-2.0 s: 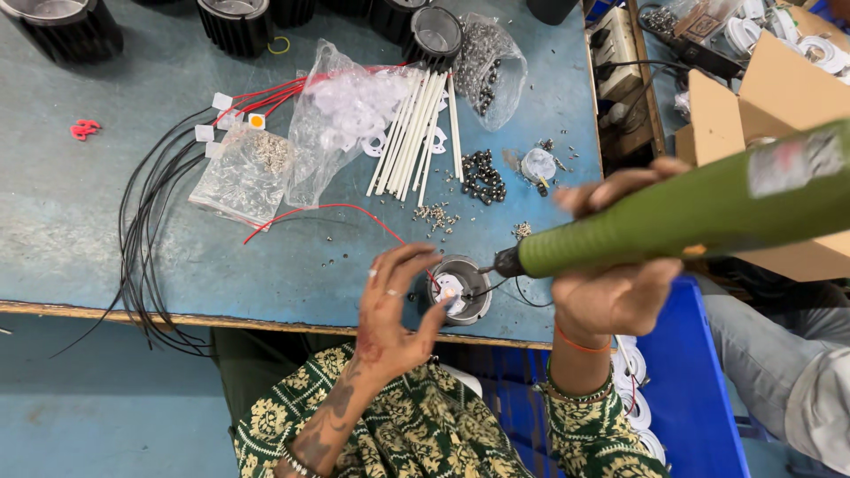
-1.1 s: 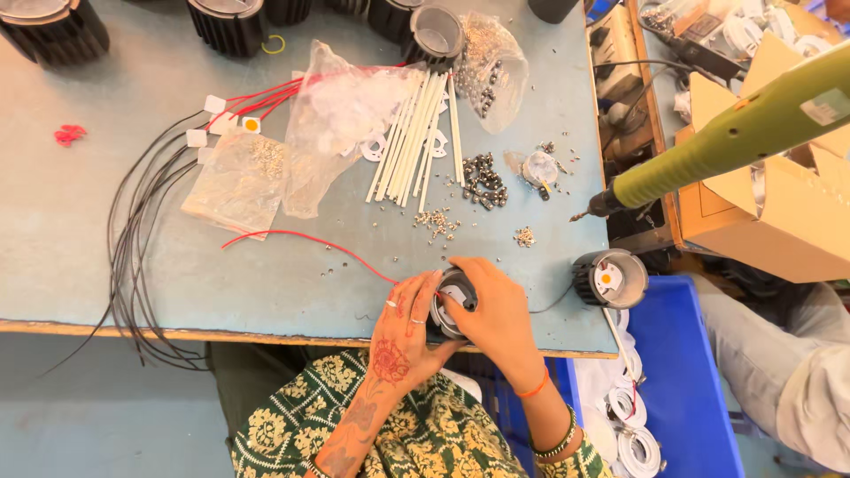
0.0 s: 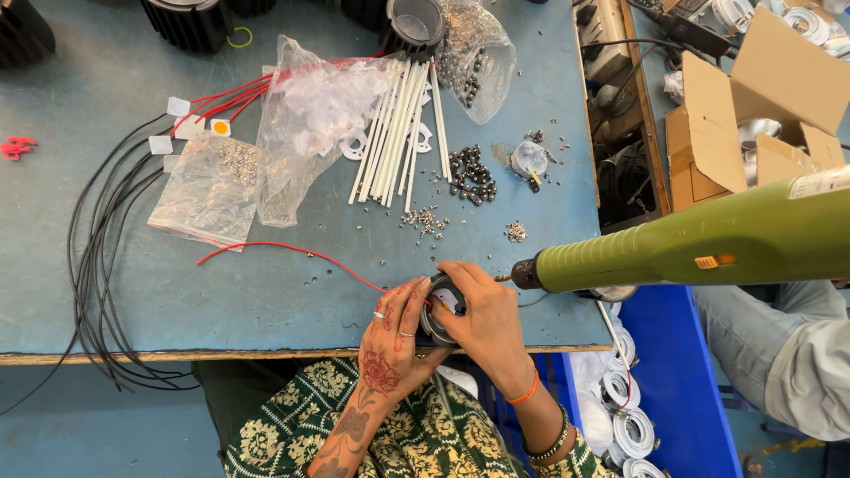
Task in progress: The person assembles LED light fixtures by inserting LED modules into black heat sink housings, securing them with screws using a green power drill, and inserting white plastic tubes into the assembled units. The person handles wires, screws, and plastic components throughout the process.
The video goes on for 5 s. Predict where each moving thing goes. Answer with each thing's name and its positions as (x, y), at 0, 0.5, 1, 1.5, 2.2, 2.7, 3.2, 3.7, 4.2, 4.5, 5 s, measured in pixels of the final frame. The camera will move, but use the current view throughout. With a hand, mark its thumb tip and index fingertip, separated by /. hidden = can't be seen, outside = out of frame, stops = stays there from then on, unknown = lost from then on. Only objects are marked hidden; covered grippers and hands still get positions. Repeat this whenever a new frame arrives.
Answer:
green power drill: (691, 244) (691, 244) (742, 115) (773, 168) (639, 256) (564, 255) (611, 266) (702, 281) (708, 285) (701, 283) (591, 263)
left hand: (452, 342)/(426, 279) (450, 343)/(426, 279) (454, 343)/(426, 278) (458, 341)/(427, 275) (456, 339)/(443, 282) (456, 338)/(440, 277) (458, 344)/(437, 278) (457, 318)/(456, 284) (455, 304)/(454, 297) (461, 317)/(450, 277) (461, 343)/(434, 263)
right hand: (437, 300)/(442, 265) (445, 301)/(456, 259) (836, 108)/outside (798, 246)/(743, 134) (699, 321)/(571, 248) (601, 306)/(518, 241) (649, 317)/(554, 249) (795, 349)/(618, 270) (807, 351)/(620, 270) (787, 343)/(609, 266) (624, 298)/(530, 236)

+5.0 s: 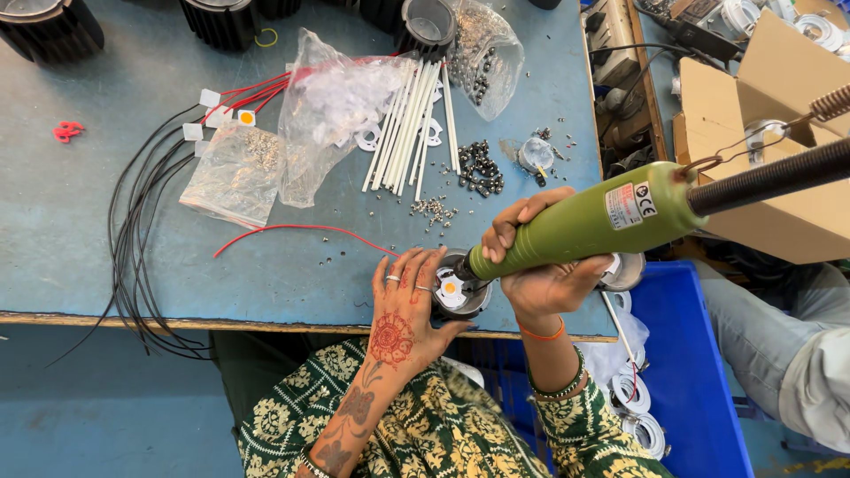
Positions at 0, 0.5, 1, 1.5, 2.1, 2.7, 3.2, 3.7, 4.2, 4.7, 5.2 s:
green power drill: (582, 226) (542, 226) (547, 227) (696, 155) stops
black heat sink housing with wired LED: (457, 284) (453, 286) (454, 287) (448, 279) (351, 294) (341, 287) (351, 297) (350, 298) (369, 286) (347, 282) (315, 298)
left hand: (467, 327)/(442, 248) (464, 320)/(429, 239) (464, 319)/(427, 241) (470, 318)/(412, 260) (356, 325)/(328, 251) (370, 308)/(302, 253) (364, 324)/(325, 261) (358, 330)/(337, 260) (328, 326)/(318, 260) (325, 327)/(310, 292) (331, 299)/(325, 283)
right hand: (618, 268)/(532, 217) (568, 272)/(497, 221) (586, 256)/(508, 211) (555, 269)/(540, 248) (511, 320)/(512, 313) (448, 313)/(449, 303) (370, 321)/(372, 313) (373, 312)/(371, 304) (379, 297)/(374, 286) (369, 298)/(365, 292) (322, 312)/(309, 294)

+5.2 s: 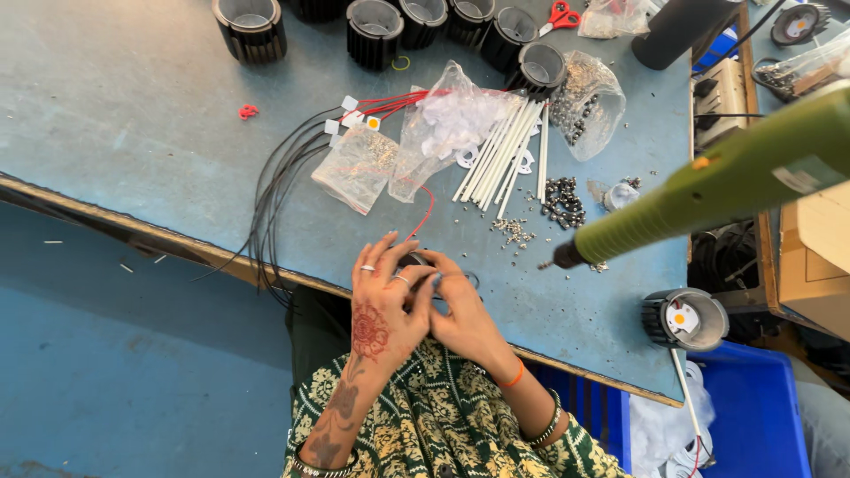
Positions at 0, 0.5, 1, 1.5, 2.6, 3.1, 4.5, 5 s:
black heat sink housing with wired LED: (417, 281) (407, 289) (410, 287) (414, 280) (426, 266) (407, 273) (397, 294) (419, 290)
left hand: (431, 284)/(430, 268) (417, 281)/(418, 272) (411, 315)/(380, 251) (373, 306)/(376, 287) (251, 358)/(256, 347) (396, 337)/(347, 258) (420, 335)/(371, 252) (430, 328)/(400, 250)
right hand: (419, 297)/(410, 279) (444, 301)/(427, 279) (418, 308)/(415, 299) (431, 297)/(420, 281) (462, 244)/(428, 223) (434, 257)/(398, 236) (554, 310)/(557, 304) (501, 328)/(505, 317)

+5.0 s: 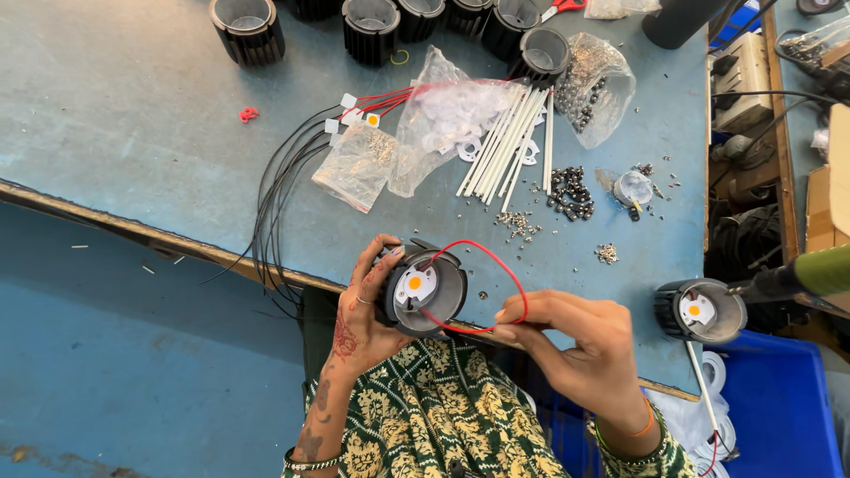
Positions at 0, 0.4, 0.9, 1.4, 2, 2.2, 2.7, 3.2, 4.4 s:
black heat sink housing with wired LED: (422, 288) (425, 289) (435, 293) (431, 274) (400, 269) (374, 279) (333, 253) (493, 288) (489, 289)
left hand: (436, 325)/(400, 249) (433, 324)/(404, 252) (449, 327)/(421, 254) (459, 311)/(395, 235) (445, 314)/(376, 244) (427, 330)/(335, 241) (374, 301)/(339, 242) (494, 323)/(484, 255) (494, 325)/(490, 260)
right hand: (504, 325)/(508, 314) (493, 315)/(497, 305) (448, 312)/(457, 298) (458, 367)/(448, 292) (458, 298)/(455, 290) (508, 303)/(510, 298) (486, 363)/(488, 362) (503, 288)/(516, 249) (503, 292)/(502, 264)

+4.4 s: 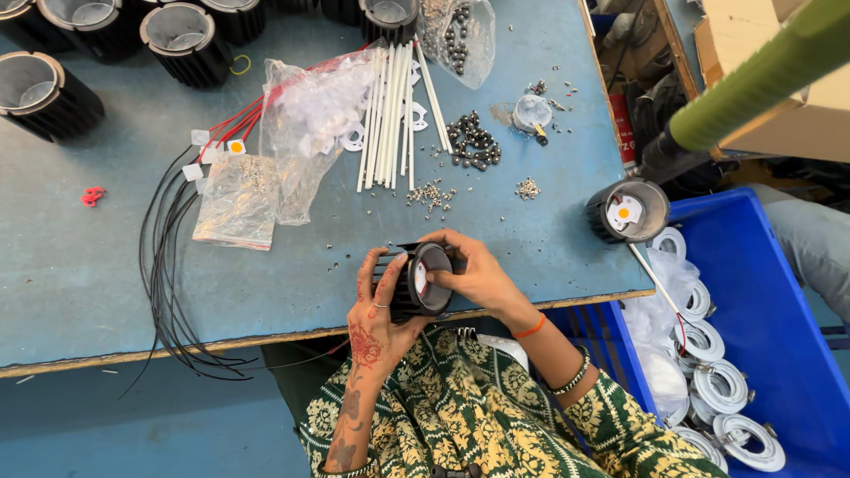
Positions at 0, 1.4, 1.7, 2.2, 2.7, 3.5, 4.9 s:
black heat sink housing with wired LED: (414, 280) (458, 258) (461, 257) (466, 269) stops
white plastic tube: hidden hidden hidden hidden hidden (457, 128) outside
left hand: (433, 312)/(402, 254) (453, 289)/(492, 258) (458, 285)/(490, 247) (471, 271)/(482, 239) (445, 253)/(454, 224) (410, 206)/(419, 170) (443, 185)/(475, 162)
right hand: (430, 277)/(420, 248) (457, 301)/(489, 230) (475, 292)/(495, 232) (494, 257)/(490, 248) (420, 170)/(428, 169) (462, 189)/(464, 167) (573, 48)/(570, 8)

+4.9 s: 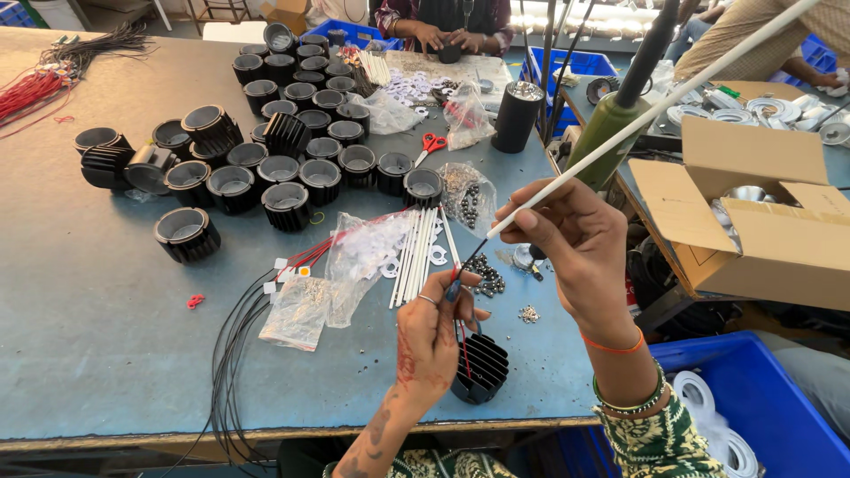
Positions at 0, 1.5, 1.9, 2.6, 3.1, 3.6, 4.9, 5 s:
white plastic tube: (651, 116) (508, 163) (553, 180) (568, 242) (512, 307) (503, 317) (502, 309) (497, 303)
left hand: (458, 292)/(479, 277) (483, 292)/(449, 232) (479, 370)/(485, 326) (476, 370)/(481, 356) (456, 369)/(473, 320) (495, 319)/(499, 288) (476, 354)/(473, 325) (474, 389)/(480, 353)
right hand: (521, 214)/(518, 196) (487, 281)/(489, 272) (508, 281)/(509, 271) (497, 333)/(495, 320) (481, 373)/(480, 361) (477, 369)/(476, 358) (487, 350)/(490, 343) (487, 349)/(487, 336)

